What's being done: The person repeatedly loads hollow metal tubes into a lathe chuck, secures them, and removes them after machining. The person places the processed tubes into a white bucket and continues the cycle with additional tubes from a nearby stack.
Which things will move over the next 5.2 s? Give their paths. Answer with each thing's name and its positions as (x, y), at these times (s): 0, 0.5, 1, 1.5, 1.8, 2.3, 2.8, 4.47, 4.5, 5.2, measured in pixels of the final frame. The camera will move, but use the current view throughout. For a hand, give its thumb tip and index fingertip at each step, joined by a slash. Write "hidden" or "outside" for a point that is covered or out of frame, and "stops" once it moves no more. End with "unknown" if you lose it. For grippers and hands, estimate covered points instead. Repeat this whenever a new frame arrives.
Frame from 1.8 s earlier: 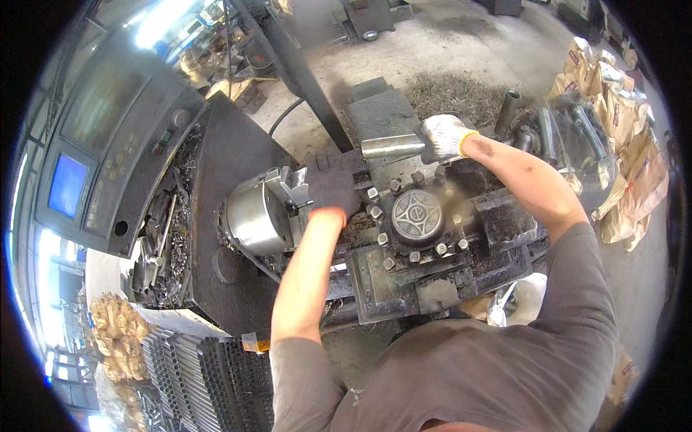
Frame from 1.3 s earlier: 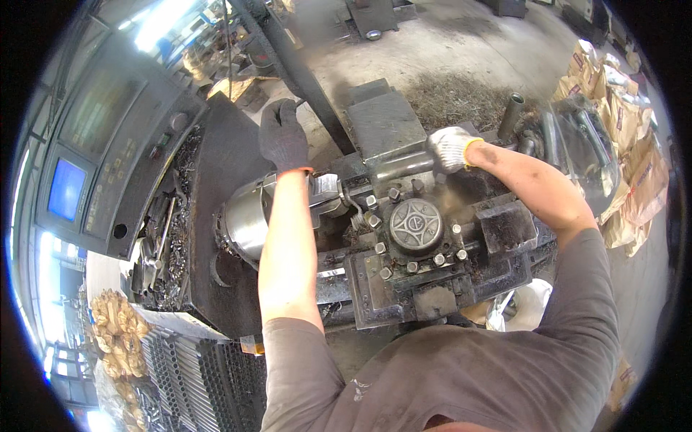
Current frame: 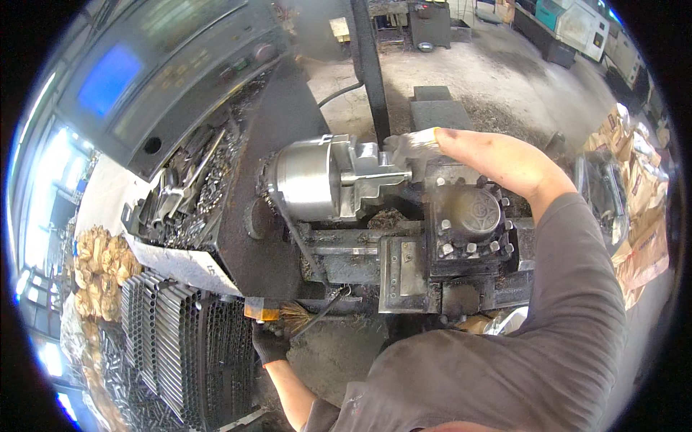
left hand: (252, 322)/(263, 317) (260, 286)/(240, 280) (269, 107)/(233, 83) (371, 428)/(371, 431) outside (474, 407)/(477, 403) outside outside outside unknown
right hand: (399, 173)/(387, 165) (512, 226)/(500, 214) (465, 319)/(459, 309) (384, 367)/(354, 358) (323, 410)/(302, 410) outside outside unknown

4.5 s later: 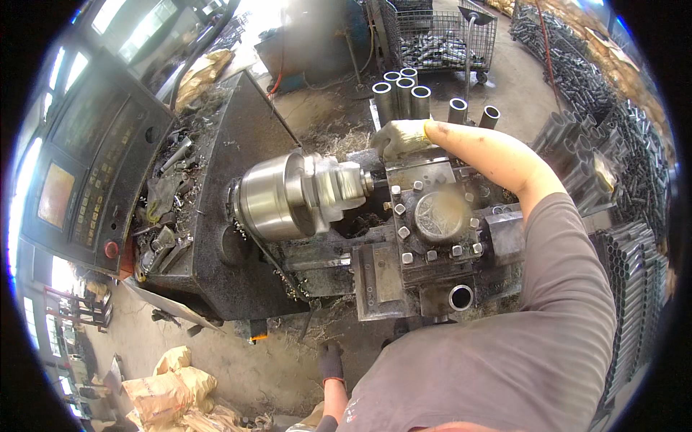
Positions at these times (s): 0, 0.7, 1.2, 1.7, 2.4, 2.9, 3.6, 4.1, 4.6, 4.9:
hollow steel tube: (450, 298) (450, 298) (450, 298) (450, 298) (447, 288) (392, 163) (359, 179) (366, 179) stops
hollow steel tube: (365, 180) (365, 180) (379, 179) (417, 181) (427, 178) (427, 178) (427, 178) (428, 159) (532, 234) (455, 309)
left hand: (334, 343)/(333, 342) (377, 185)/(370, 158) (371, 185)/(363, 164) (374, 186)/(365, 161) (288, 207)/(277, 168) (303, 205)/(283, 172) (242, 346)/(255, 349) (239, 342)/(236, 344) (143, 210)/(119, 205) (198, 254)/(179, 241)
right hand: (389, 160)/(379, 155) (380, 182)/(374, 180) (391, 190)/(379, 191) (436, 185)/(434, 182) (446, 301)/(450, 288) (430, 167)/(425, 153) (354, 188)/(351, 181) (449, 166)/(441, 154) (517, 254)/(526, 220) (443, 313)/(445, 290)

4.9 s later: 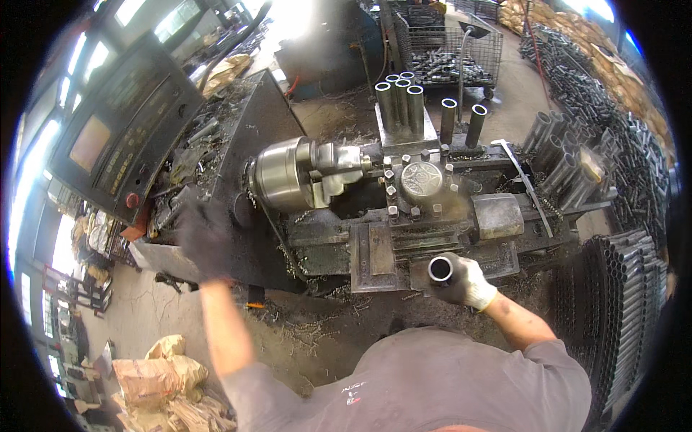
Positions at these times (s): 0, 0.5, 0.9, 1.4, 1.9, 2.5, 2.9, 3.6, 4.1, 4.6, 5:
hollow steel tube: (440, 273) (442, 275) (339, 420) outside outside stops
left hand: (214, 207)/(198, 194) (375, 412)/(372, 414) (387, 427)/(384, 427) outside (472, 429)/(479, 423) outside outside (453, 428)/(449, 422) unknown
right hand: (431, 283)/(432, 261) (430, 282)/(434, 264) (358, 410)/(340, 399) outside outside unknown

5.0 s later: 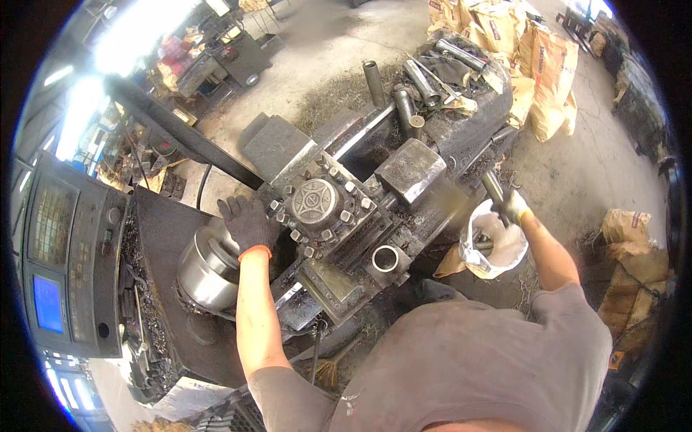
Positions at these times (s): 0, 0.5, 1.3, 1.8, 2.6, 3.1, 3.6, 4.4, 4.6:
hollow steel tube: (386, 262) (381, 267) (286, 194) (293, 192) (260, 216) (260, 216) hidden hidden hidden
left hand: (275, 217)/(255, 198) (291, 277)/(272, 265) (286, 394)/(283, 389) (275, 400)/(277, 388) (251, 382)/(239, 390) (132, 249)/(100, 249) (447, 391)/(443, 394) (539, 349)/(545, 342) (583, 320)/(591, 317)
right hand: (492, 201)/(497, 194) (389, 269)/(385, 250) (319, 175)/(315, 168) (321, 174)/(317, 171) (305, 214)/(281, 202) (384, 266)/(369, 257) (374, 367)/(365, 367) (361, 398)/(359, 396) (370, 431)/(368, 431)

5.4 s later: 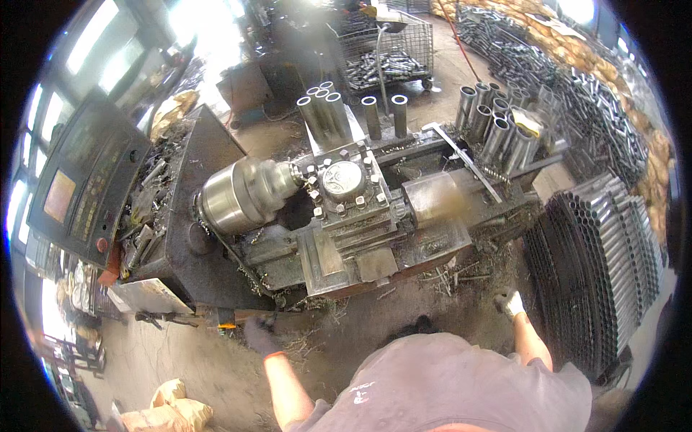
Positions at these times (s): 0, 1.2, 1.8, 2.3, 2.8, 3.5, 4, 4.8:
hollow steel tube: (296, 172) (296, 172) (296, 172) (296, 172) (296, 172) (296, 172) (310, 172) (326, 164)
tangle of curly metal shavings: hidden (309, 196) (309, 196) (305, 126) hidden hidden hidden hidden
left hand: (252, 315)/(255, 312) (306, 328)/(305, 329) (312, 310)/(311, 309) (311, 309)/(312, 309) (309, 289)/(309, 287) (307, 182)/(298, 162) (309, 187)/(298, 167) (308, 176)/(305, 165)
right hand: (495, 296)/(494, 293) (330, 151)/(322, 149) (310, 168)/(314, 172) (312, 110)/(308, 116) (349, 164)/(342, 160) (315, 184)/(310, 179) (328, 189)/(326, 190) (345, 182)/(341, 173)

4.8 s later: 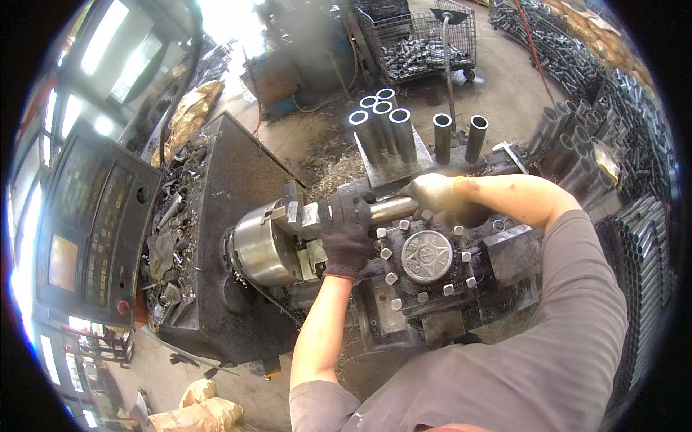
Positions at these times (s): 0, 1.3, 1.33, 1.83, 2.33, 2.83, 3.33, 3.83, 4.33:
hollow steel tube: (393, 210) (385, 212) (384, 212) (382, 214) (377, 217) (375, 218) (388, 194) (419, 197) (419, 197)
left hand: (368, 219)/(363, 206) (360, 221)/(356, 205) (360, 221)/(355, 205) (359, 219)/(352, 203) (359, 233)/(344, 216) (378, 249)/(387, 240) (369, 223)/(375, 216) (372, 227)/(378, 220) (372, 226)/(380, 218)
right hand: (408, 221)/(403, 207) (391, 213)/(381, 214) (390, 211)/(383, 213) (391, 221)/(387, 217) (390, 225)/(380, 214) (391, 226)/(378, 214) (404, 204)/(383, 190) (389, 213)/(399, 201) (378, 197)/(376, 182)

